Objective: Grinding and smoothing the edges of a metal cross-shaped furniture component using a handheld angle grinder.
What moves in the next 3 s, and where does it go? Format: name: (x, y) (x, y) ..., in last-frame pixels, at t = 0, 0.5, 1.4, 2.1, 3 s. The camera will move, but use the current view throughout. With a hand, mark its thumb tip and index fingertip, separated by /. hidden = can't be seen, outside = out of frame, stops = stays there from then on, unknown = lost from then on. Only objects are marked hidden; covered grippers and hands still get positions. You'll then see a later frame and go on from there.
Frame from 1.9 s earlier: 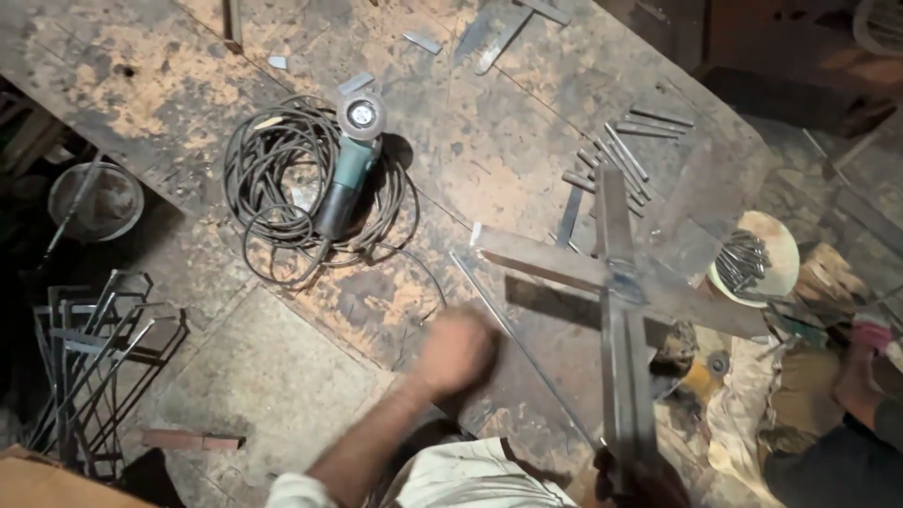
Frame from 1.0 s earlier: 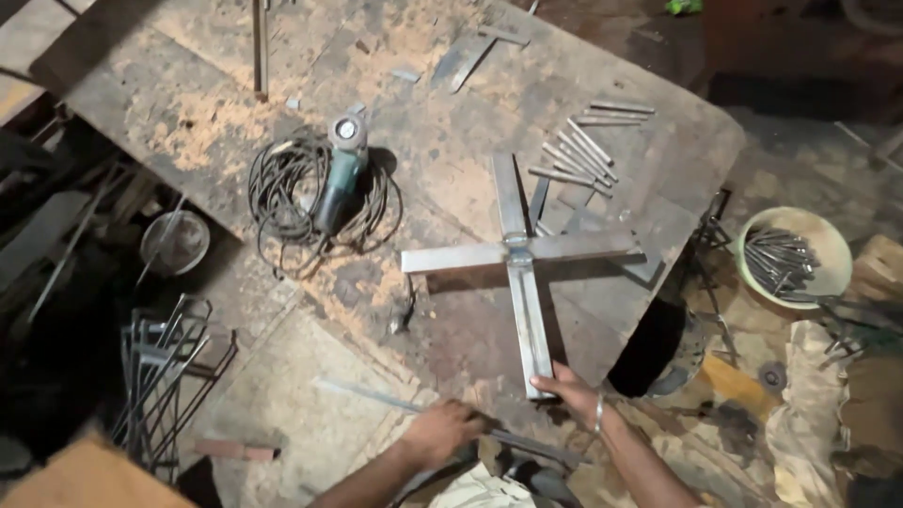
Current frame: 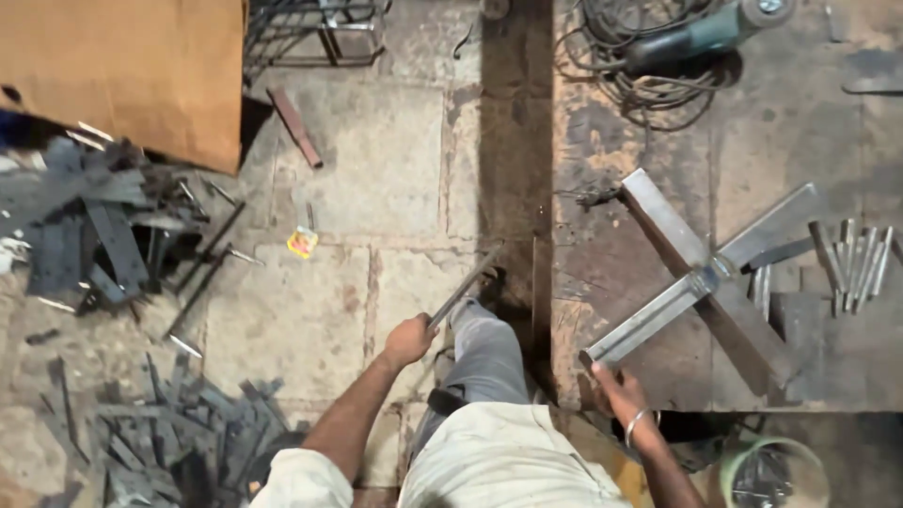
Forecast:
welded metal cross: (710, 275) (698, 277) (698, 277) (725, 283) (671, 297)
long thin metal rod: (444, 309) (424, 326) (474, 256) (618, 293) (618, 293)
black power cord plug: (598, 198) (598, 198) (598, 198) (598, 198) (623, 191)
left hand: (437, 329)/(428, 326) (408, 348)/(401, 343) (518, 251)/(518, 241) (630, 321)/(631, 304) (663, 203)/(653, 177)
right hand: (596, 367)/(597, 379) (584, 434)/(591, 444) (573, 469)/(578, 473) (648, 336)/(676, 339) (621, 373)/(665, 376)

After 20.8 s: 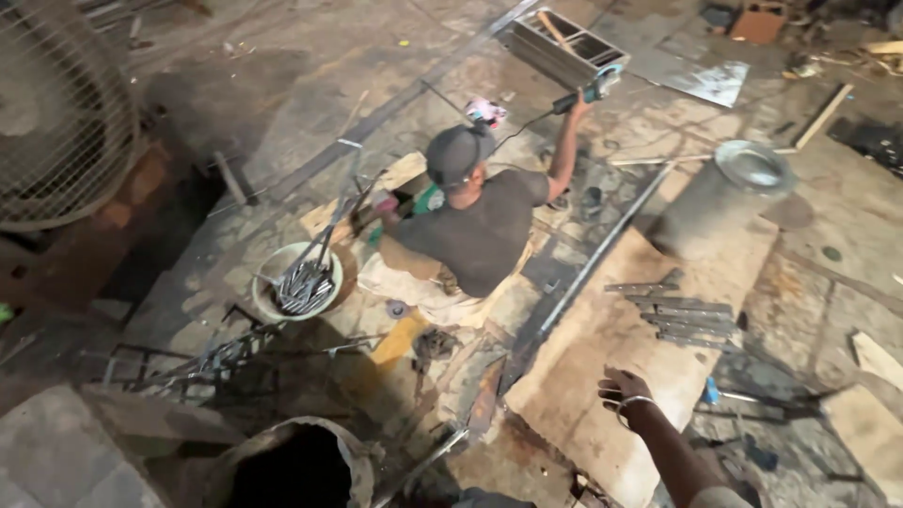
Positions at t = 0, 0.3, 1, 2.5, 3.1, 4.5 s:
teal angle grinder with blue disc: (588, 93) (588, 93) (588, 93) (774, 186) (891, 236) outside
right hand: (606, 367)/(604, 376) (630, 344)/(624, 351) (625, 238)/(624, 243) (754, 228)/(804, 217) outside/(876, 189) outside

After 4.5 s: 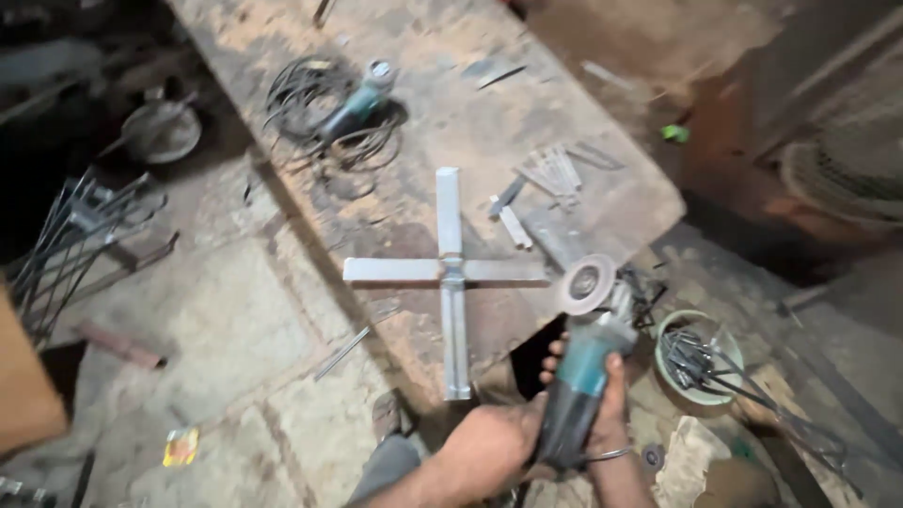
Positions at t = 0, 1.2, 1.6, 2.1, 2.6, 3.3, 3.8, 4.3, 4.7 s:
welded metal cross: (451, 270) (411, 287) (407, 289) (415, 292) (412, 287) (410, 275) (410, 263) (404, 254) (403, 256)
teal angle grinder with blue disc: (581, 370) (527, 309) (466, 294) (456, 290) (452, 285) (455, 270) (433, 255) stops
left hand: (552, 481)/(533, 399) (454, 356)/(418, 360) (459, 338)/(430, 352) (462, 317)/(480, 322) (454, 312)/(479, 314) (455, 288)/(471, 302) (456, 274)/(471, 282) stops
right hand: (615, 356)/(563, 340) (527, 297)/(520, 306) (457, 294)/(461, 286) (444, 304)/(475, 280) (444, 304)/(474, 274) (447, 293)/(483, 276) (432, 284)/(468, 264) stops

